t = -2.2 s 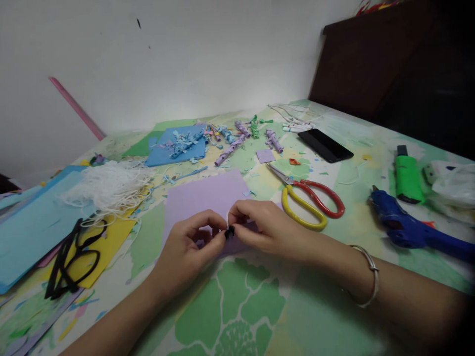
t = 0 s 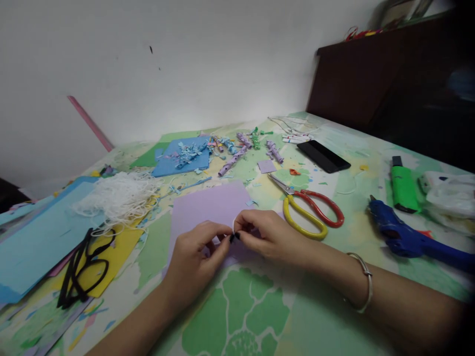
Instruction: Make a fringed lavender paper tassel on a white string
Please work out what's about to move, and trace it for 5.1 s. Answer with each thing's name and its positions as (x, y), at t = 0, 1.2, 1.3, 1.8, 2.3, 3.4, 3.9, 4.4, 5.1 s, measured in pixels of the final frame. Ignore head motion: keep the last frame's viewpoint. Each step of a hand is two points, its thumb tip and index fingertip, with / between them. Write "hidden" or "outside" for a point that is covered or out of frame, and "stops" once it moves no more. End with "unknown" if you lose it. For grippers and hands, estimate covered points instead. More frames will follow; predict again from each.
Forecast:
fringed lavender paper strip: hidden hidden hidden hidden hidden (229, 230) (230, 235) (229, 241) (218, 215)
short white string: (234, 227) (234, 230) (234, 231) (233, 233) (233, 231) (231, 230) (230, 246) (231, 241) (226, 229)
left hand: (227, 239)/(234, 237) (235, 240)/(237, 239) (236, 242)/(236, 241) (233, 246)/(235, 248) (235, 241)/(236, 245) (229, 237)/(233, 234) (228, 237)/(237, 234) (227, 240)/(235, 240) (204, 221)/(213, 215)
right hand: (242, 235)/(238, 239) (241, 234)/(240, 237) (241, 236)/(239, 239) (239, 238)/(240, 240) (241, 234)/(238, 237) (241, 231)/(238, 234) (240, 230)/(235, 226) (241, 236)/(239, 237) (245, 231)/(235, 238)

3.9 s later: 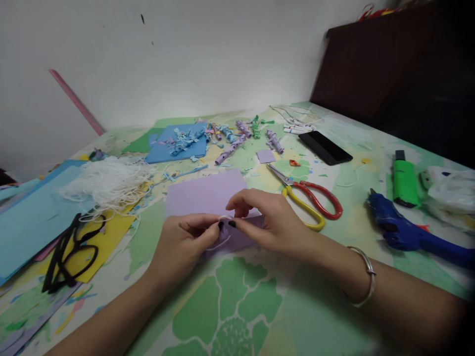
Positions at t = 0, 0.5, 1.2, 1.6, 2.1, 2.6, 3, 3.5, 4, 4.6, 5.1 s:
fringed lavender paper strip: (225, 223) (224, 230) (212, 203) (221, 215) (220, 215) (221, 215) (219, 212) (219, 210) (214, 201) (217, 213) (217, 210)
short white string: (224, 235) (226, 230) (220, 217) (235, 231) (232, 229) (239, 238) (236, 234) (238, 238) (235, 232) (234, 224) (233, 234)
left hand: (223, 226)/(232, 223) (221, 229)/(230, 229) (198, 209)/(207, 203) (206, 219)/(220, 210) (219, 230)/(232, 216) (223, 235)/(236, 207) (222, 220)/(215, 198) (229, 225)/(223, 223) (225, 220)/(222, 233) (228, 223)/(225, 229) (230, 221)/(228, 228)
right hand: (235, 219)/(230, 215) (236, 226)/(234, 226) (240, 219)/(229, 227) (234, 214)/(228, 213) (224, 228)/(214, 218) (227, 223)/(218, 215) (230, 221)/(220, 219) (231, 225)/(222, 227) (229, 226)/(225, 229) (230, 224)/(229, 225) (234, 224)/(230, 225)

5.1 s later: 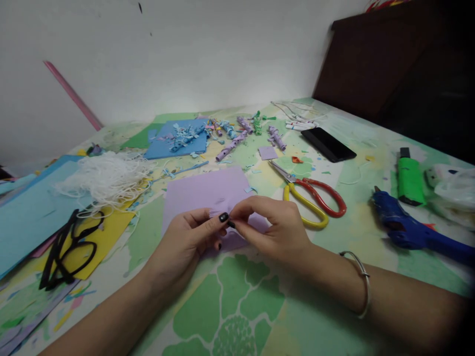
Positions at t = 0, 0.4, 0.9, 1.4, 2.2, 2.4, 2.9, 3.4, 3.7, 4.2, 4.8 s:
fringed lavender paper strip: (219, 207) (218, 207) (218, 203) (216, 198) (218, 201) (221, 201) (221, 200) (218, 200) (221, 202) (223, 201) (225, 200)
short white string: (235, 231) (235, 231) (240, 235) (242, 236) (241, 235) (240, 233) (231, 232) (234, 224) (235, 241) (236, 242) (241, 243)
left hand: (232, 218)/(229, 225) (232, 218)/(229, 224) (233, 232)/(231, 221) (236, 233)/(237, 216) (234, 227)/(239, 218) (231, 228)/(226, 235) (229, 224)/(231, 225) (229, 220)/(233, 222) (230, 218)/(231, 227) (228, 216)/(229, 223) (222, 212)/(227, 215)
right hand: (236, 221)/(232, 222) (237, 220)/(229, 222) (238, 219)/(233, 222) (237, 220)/(235, 221) (236, 222)/(234, 225) (236, 222)/(234, 226) (236, 228)/(231, 229) (228, 231)/(230, 224) (231, 221)/(228, 221) (237, 223)/(233, 226) (238, 221)/(233, 224)

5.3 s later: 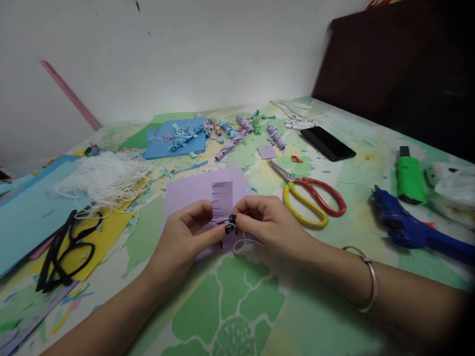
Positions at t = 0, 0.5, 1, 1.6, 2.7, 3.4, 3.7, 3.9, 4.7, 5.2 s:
fringed lavender paper strip: (223, 201) (222, 205) (216, 204) (215, 205) (215, 208) (214, 210) (211, 211) (212, 213) stops
short white string: (240, 243) (241, 243) (239, 244) (240, 244) (240, 244) (240, 244) (240, 244) (241, 244) (241, 243) (250, 247)
left hand: (233, 231)/(229, 213) (235, 228)/(232, 219) (228, 221)/(222, 226) (229, 220)/(226, 221) (227, 221)/(226, 223) (228, 219)/(225, 224) (228, 221)/(225, 222) (228, 223)/(225, 225) (228, 224)/(226, 236) (229, 222)/(226, 235)

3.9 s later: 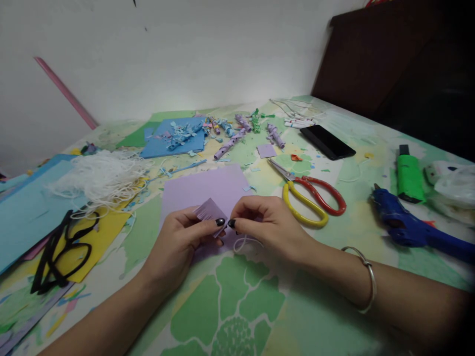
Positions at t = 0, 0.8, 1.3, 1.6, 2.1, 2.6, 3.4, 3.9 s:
fringed lavender paper strip: (211, 213) (215, 214) (213, 213) (214, 219) (220, 228) (218, 231) (216, 229) (217, 226)
short white string: (240, 243) (240, 242) (249, 246) stops
left hand: (226, 222)/(224, 225) (226, 223)/(224, 236) (228, 221)/(225, 234) (227, 223)/(228, 226) (233, 228)/(234, 227) stops

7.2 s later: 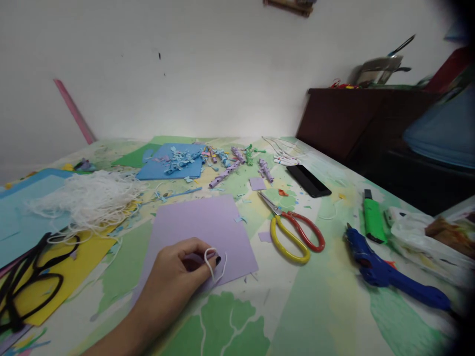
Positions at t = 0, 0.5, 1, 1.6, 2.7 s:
short white string: (215, 262) (215, 261) (204, 251) (214, 267) (217, 267)
left hand: (220, 257)/(216, 265) (218, 255)/(214, 264) (213, 256)/(214, 260) (220, 268)/(223, 271) (224, 269)/(225, 268)

